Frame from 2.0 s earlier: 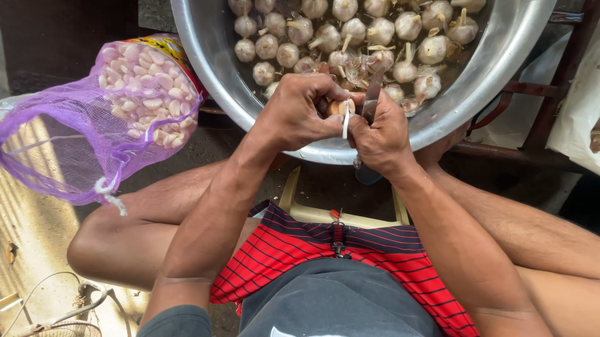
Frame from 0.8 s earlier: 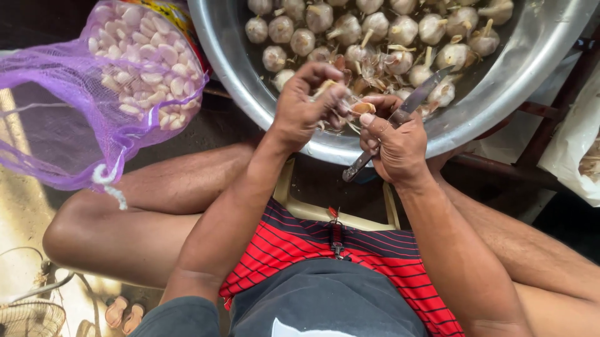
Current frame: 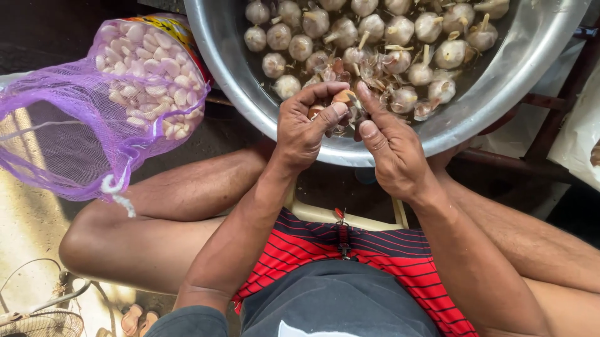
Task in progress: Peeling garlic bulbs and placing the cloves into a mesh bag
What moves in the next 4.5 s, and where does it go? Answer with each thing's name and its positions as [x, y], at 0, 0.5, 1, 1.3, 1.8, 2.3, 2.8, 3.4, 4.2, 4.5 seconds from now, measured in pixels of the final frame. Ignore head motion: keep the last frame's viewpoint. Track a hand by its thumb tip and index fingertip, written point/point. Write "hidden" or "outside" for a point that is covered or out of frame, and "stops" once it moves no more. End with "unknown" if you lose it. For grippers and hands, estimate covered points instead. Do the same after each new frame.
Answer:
small metal knife: [359, 114] [353, 117] [356, 120] [357, 122] [370, 152] [382, 129] [380, 134] [409, 121] [410, 124] [410, 126]
partly split garlic bulb: [317, 111] [318, 112] [316, 112] [317, 113] [323, 114] [330, 114] [326, 116] [324, 115] [333, 116] hidden
garlic clove: [342, 96] [345, 99] [345, 98] [347, 102] [356, 112] [368, 105] [357, 118] [356, 116] [366, 114] [367, 116]
left hand: [344, 104]/[344, 87] [343, 105]/[341, 87] [341, 105]/[340, 88] [345, 106]/[342, 91] [363, 117]/[356, 104] [363, 111]/[365, 86] [353, 122]/[355, 96] [356, 117]/[357, 97] [362, 114]/[365, 110] [356, 121]/[363, 122]
right hand: [369, 121]/[361, 88] [358, 131]/[355, 92] [356, 129]/[352, 92] [357, 130]/[352, 100] [363, 133]/[363, 121] [385, 118]/[382, 105] [380, 118]/[377, 107] [356, 126]/[370, 107] [372, 111]/[373, 106] [375, 107]/[375, 105]

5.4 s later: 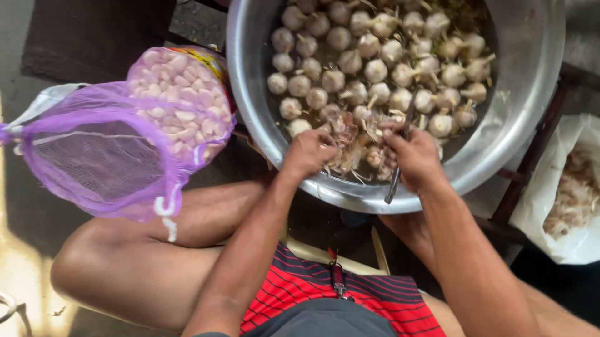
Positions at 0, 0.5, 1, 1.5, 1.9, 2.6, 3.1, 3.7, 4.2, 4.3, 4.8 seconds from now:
small metal knife: [401, 150] [368, 75] [409, 170] [423, 175] [423, 178] [429, 177] [435, 186] [437, 189] [428, 180] [427, 179] [403, 110]
partly split garlic bulb: hidden [305, 127] [352, 159] [378, 178] hidden hidden hidden hidden hidden hidden [321, 138]
garlic clove: hidden hidden [374, 162] [400, 161] [400, 162] [399, 169] [404, 165] [397, 167] [393, 170] [393, 168] [372, 108]
left hand: [335, 152]/[335, 150] [321, 125]/[319, 120] [380, 167]/[378, 147] [407, 182]/[405, 163] [408, 166]/[402, 168] [390, 155]/[391, 160] [396, 161]/[400, 164] [387, 164]/[397, 164] [374, 165]/[382, 162] [362, 151]/[367, 146] [320, 137]/[325, 128]
right hand: [384, 135]/[383, 128] [341, 71]/[338, 61] [377, 167]/[378, 158] [400, 160]/[394, 151] [396, 165]/[393, 158] [400, 166]/[399, 161] [407, 170]/[409, 162] [401, 165]/[404, 161] [395, 172]/[404, 149] [394, 171]/[406, 145] [372, 112]/[376, 102]

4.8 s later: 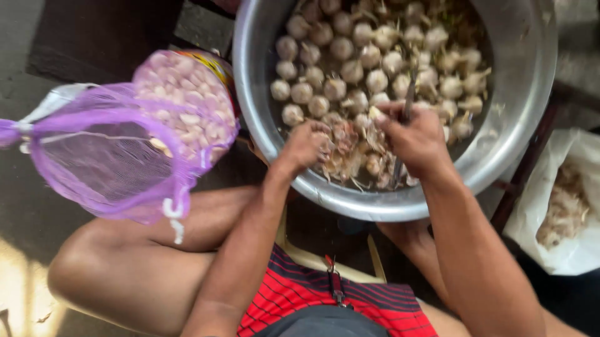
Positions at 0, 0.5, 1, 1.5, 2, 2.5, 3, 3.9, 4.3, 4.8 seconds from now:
small metal knife: [406, 117] [385, 89] [416, 175] [424, 180] [410, 186] [419, 190] [420, 185] [389, 180] [389, 179] [411, 198]
partly split garlic bulb: [323, 142] [324, 120] [384, 161] [391, 169] [380, 173] [386, 176] hidden hidden hidden hidden
left hand: [323, 141]/[328, 132] [323, 129]/[322, 99] [378, 155]/[387, 152] [339, 133]/[339, 112] [392, 185]/[392, 168] [392, 189]/[395, 169] [383, 172]/[382, 158] [391, 169]/[387, 157] [403, 176]/[399, 172] [391, 174]/[398, 158]
right hand: [376, 118]/[380, 109] [353, 80]/[359, 78] [383, 167]/[388, 165] [393, 176]/[391, 164] [385, 173]/[387, 168] [398, 180]/[397, 181] [401, 174]/[400, 165] [395, 186]/[390, 156] [394, 187]/[389, 172] [417, 177]/[414, 185]

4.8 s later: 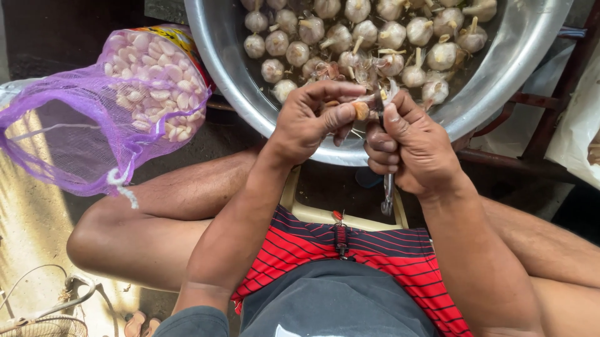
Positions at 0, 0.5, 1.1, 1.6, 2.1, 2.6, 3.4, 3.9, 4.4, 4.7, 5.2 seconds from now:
small metal knife: [384, 131] [387, 132] [408, 117] [417, 116] [421, 113] [417, 111] [411, 118] [414, 108] outside [368, 47] [413, 107]
garlic clove: [360, 110] [368, 99] [372, 107] [370, 108] [377, 112] [379, 110] [372, 98] [378, 102] hidden hidden hidden
garlic clove: hidden hidden hidden hidden hidden hidden hidden hidden [310, 94] [296, 67] [346, 86]
left hand: [355, 108]/[362, 87] [378, 114]/[369, 86] [372, 113]/[372, 101] [355, 76]/[365, 92] [383, 112]/[379, 110] [378, 99]/[376, 86] [364, 82]/[364, 91] [328, 104]/[321, 99] [312, 108]/[319, 85] [303, 81]/[297, 51] [353, 99]/[351, 63]
right hand: [388, 105]/[387, 116] [387, 101]/[395, 108] [376, 106]/[382, 107] [378, 109]/[393, 111] [382, 112]/[397, 111] [388, 119]/[384, 92] [373, 108]/[380, 91] [382, 103]/[383, 97] outside [340, 41]/[341, 38] [385, 89]/[380, 82]

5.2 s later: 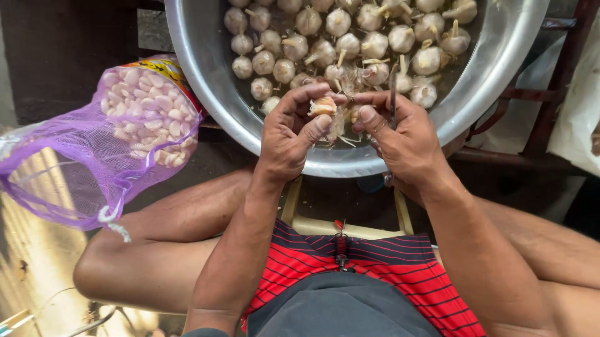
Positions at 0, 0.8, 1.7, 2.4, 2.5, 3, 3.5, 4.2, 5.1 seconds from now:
small metal knife: [392, 120] [346, 130] [367, 133] [392, 139] [395, 138] [396, 134] [395, 133] [372, 141] [379, 131]
garlic clove: [322, 107] [333, 106] [364, 120] [358, 109] [362, 109] [342, 122] [352, 124] [335, 137] [341, 132]
left hand: [330, 119]/[326, 84] [334, 119]/[326, 88] [364, 142]/[353, 107] [349, 118]/[347, 85] [350, 117]/[352, 87] [344, 140]/[335, 112] [354, 138]/[349, 120] [333, 147]/[328, 133] [332, 137]/[331, 132]
right hand: [362, 106]/[358, 98] [359, 136]/[351, 101] [374, 146]/[377, 118] [399, 107]/[390, 115] [401, 102]/[395, 116] [394, 95]/[374, 87] [358, 128]/[364, 127] [336, 137]/[344, 142] [349, 133]/[346, 121]

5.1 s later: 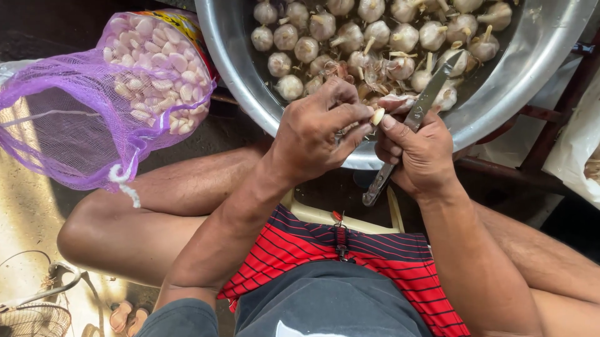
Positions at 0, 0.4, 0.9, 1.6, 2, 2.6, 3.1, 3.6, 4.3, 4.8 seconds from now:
small metal knife: [412, 122] [422, 125] [425, 124] [436, 123] [436, 122] [429, 125] [430, 120] outside [394, 103] [411, 115]
garlic clove: [377, 116] [382, 114] [385, 114] [392, 115] [393, 111] [389, 106] [397, 100] outside hidden hidden
garlic clove: hidden hidden hidden hidden hidden hidden hidden hidden [334, 82] [376, 101]
left hand: [371, 119]/[372, 114] [376, 117]/[369, 121] [358, 95]/[360, 100] [380, 97]/[382, 111] [386, 107]/[387, 110] [374, 102]/[384, 103] [333, 91]/[339, 78] [316, 101]/[324, 108] [344, 93]/[342, 67] [370, 108]/[375, 94]
right hand: [381, 119]/[379, 106] [380, 118]/[385, 106] [387, 119]/[388, 106] [396, 110]/[394, 109] [395, 109]/[395, 104] [387, 113]/[391, 103] [400, 105]/[398, 92] outside [382, 108]/[382, 98] [379, 100]/[390, 110]

